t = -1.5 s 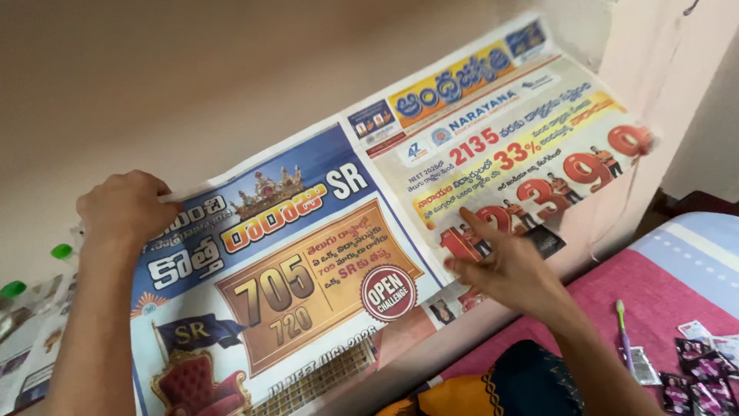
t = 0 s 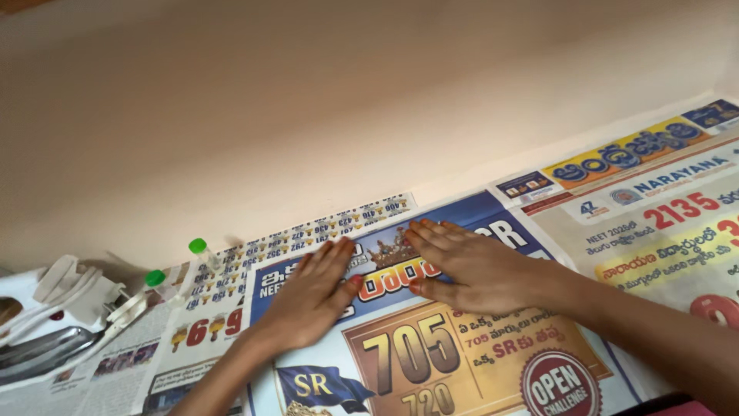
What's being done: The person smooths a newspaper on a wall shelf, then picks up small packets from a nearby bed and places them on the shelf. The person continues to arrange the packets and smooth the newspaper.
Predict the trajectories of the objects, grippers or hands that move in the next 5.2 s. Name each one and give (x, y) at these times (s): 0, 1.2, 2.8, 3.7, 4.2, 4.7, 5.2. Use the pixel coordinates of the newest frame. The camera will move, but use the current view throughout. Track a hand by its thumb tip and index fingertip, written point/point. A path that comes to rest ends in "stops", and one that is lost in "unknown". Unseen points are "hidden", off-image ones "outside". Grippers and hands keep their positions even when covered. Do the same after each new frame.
large newspaper sheet with colorful ads: (560, 295) (551, 318) (635, 66) (545, 219) (526, 210) (517, 204) (526, 202)
left hand: (358, 275)/(350, 240) (371, 276)/(326, 219) (221, 184)/(244, 116) (348, 365)/(368, 323) (354, 299)/(339, 289) (335, 313)/(380, 255) (358, 354)/(395, 295)
right hand: (415, 288)/(413, 231) (538, 213)/(533, 155) unknown

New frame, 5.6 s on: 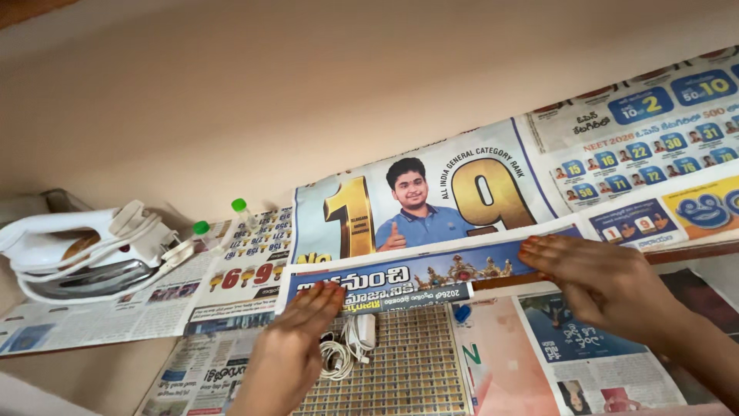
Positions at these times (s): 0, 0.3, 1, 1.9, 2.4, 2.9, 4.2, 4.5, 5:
large newspaper sheet with colorful ads: (550, 191) (556, 193) (543, 200) (530, 196) (522, 206) (512, 209) (525, 212) (526, 215) (559, 213)
left hand: (303, 341)/(336, 291) (346, 319)/(368, 279) (580, 323)/(531, 257) outside/(728, 233) outside/(720, 238) outside/(716, 237) (622, 294)/(638, 251) (508, 285)/(525, 256) (484, 268)/(494, 248)
right hand: (570, 274)/(530, 254) (558, 270)/(526, 251) (620, 264)/(598, 258) outside outside outside (680, 267)/(662, 229) (641, 276)/(650, 234) (600, 261)/(576, 239)

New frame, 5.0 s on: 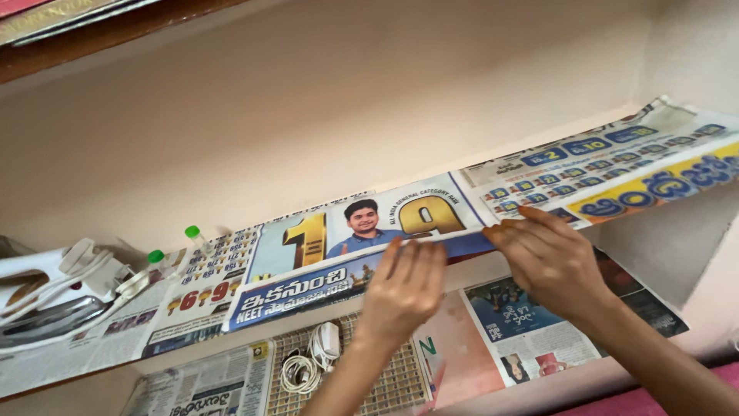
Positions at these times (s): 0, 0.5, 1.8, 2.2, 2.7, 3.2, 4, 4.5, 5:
large newspaper sheet with colorful ads: (476, 210) (520, 227) (539, 205) (545, 194) (636, 35) (497, 182) (483, 209) (483, 210) (482, 204)
left hand: (427, 265)/(433, 246) (234, 268)/(230, 255) (543, 359)/(532, 232) (471, 272)/(504, 263) (440, 123)/(501, 92) (433, 294)/(456, 269) (401, 285)/(428, 264) (402, 292)/(430, 270) (403, 305)/(432, 262)
right hand: (511, 244)/(490, 228) (567, 267)/(547, 241) (615, 260)/(646, 151) outside outside (681, 196)/(676, 194) (673, 210)/(626, 187) (690, 212)/(629, 189) (649, 205)/(619, 173)

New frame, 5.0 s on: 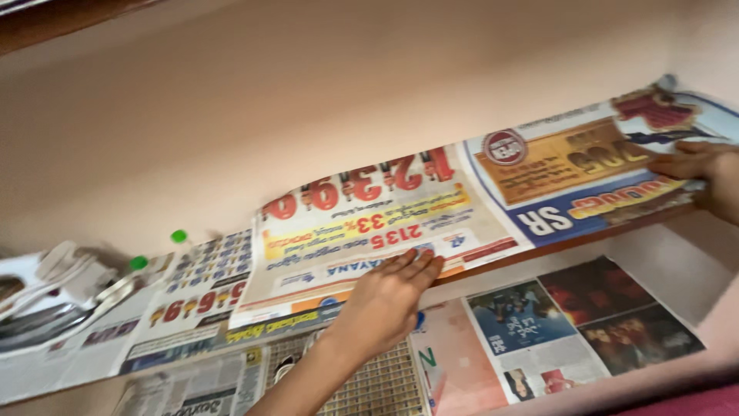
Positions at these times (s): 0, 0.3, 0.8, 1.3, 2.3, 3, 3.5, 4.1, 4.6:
large newspaper sheet with colorful ads: (487, 196) (497, 194) (490, 202) (493, 206) (486, 208) (480, 211) (478, 207) stops
left hand: (402, 302)/(434, 258) (411, 302)/(439, 256) (429, 287)/(430, 266) (462, 248)/(441, 255) (495, 233)/(472, 220) (531, 220)/(481, 200) (588, 218)/(553, 180) (589, 218)/(552, 180) (561, 218)/(543, 181)
right hand: (662, 201)/(632, 167) (652, 201)/(625, 166) (693, 168)/(674, 137) (695, 203)/(676, 153) (536, 204)/(544, 173) (620, 154)/(627, 131) (606, 150)/(626, 131) (731, 196)/outside (526, 177)/(533, 161)

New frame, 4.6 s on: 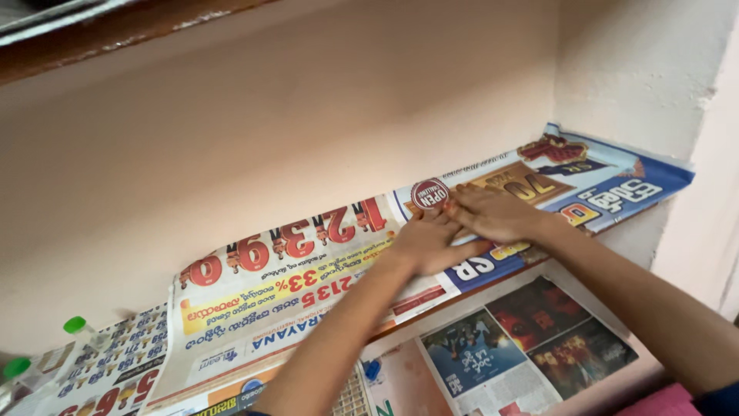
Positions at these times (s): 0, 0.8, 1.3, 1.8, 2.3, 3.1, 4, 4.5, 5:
left hand: (486, 246)/(466, 209) (314, 280)/(304, 250) (257, 301)/(208, 291) (267, 303)/(230, 278) (331, 369)/(308, 318) (330, 346)/(311, 322) (487, 245)/(455, 208) (493, 243)/(455, 210) (534, 227)/(465, 205)
right hand: (450, 209)/(455, 189) (454, 219)/(450, 184) (453, 217)/(450, 182) (453, 219)/(449, 185) (452, 220)/(446, 186) (450, 224)/(446, 192) (467, 217)/(463, 187) (472, 206)/(472, 177) (523, 177)/(527, 153)

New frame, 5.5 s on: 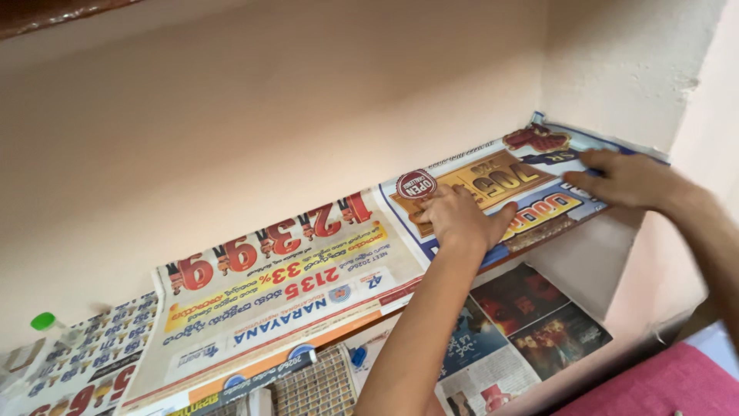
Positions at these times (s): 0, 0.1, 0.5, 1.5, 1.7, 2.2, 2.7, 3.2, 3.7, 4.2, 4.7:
large newspaper sheet with colorful ads: (404, 235) (410, 232) (403, 233) (420, 236) (421, 235) (417, 233) (422, 236) stops
left hand: (518, 211)/(447, 191) (522, 210)/(448, 188) (484, 216)/(453, 206) (308, 304)/(302, 272) (262, 333)/(255, 297) (406, 294)/(386, 256) (318, 318)/(301, 282) (363, 267)/(345, 230) (356, 252)/(343, 224) (267, 284)/(234, 265) (352, 266)/(329, 238)
right hand: (567, 178)/(579, 166) (598, 189)/(628, 188) (482, 195)/(470, 181) (412, 225)/(418, 201) (410, 227)/(417, 201) (406, 236)/(412, 200) (408, 239)/(409, 197) (399, 240)/(397, 213) (381, 243)/(384, 212) stops

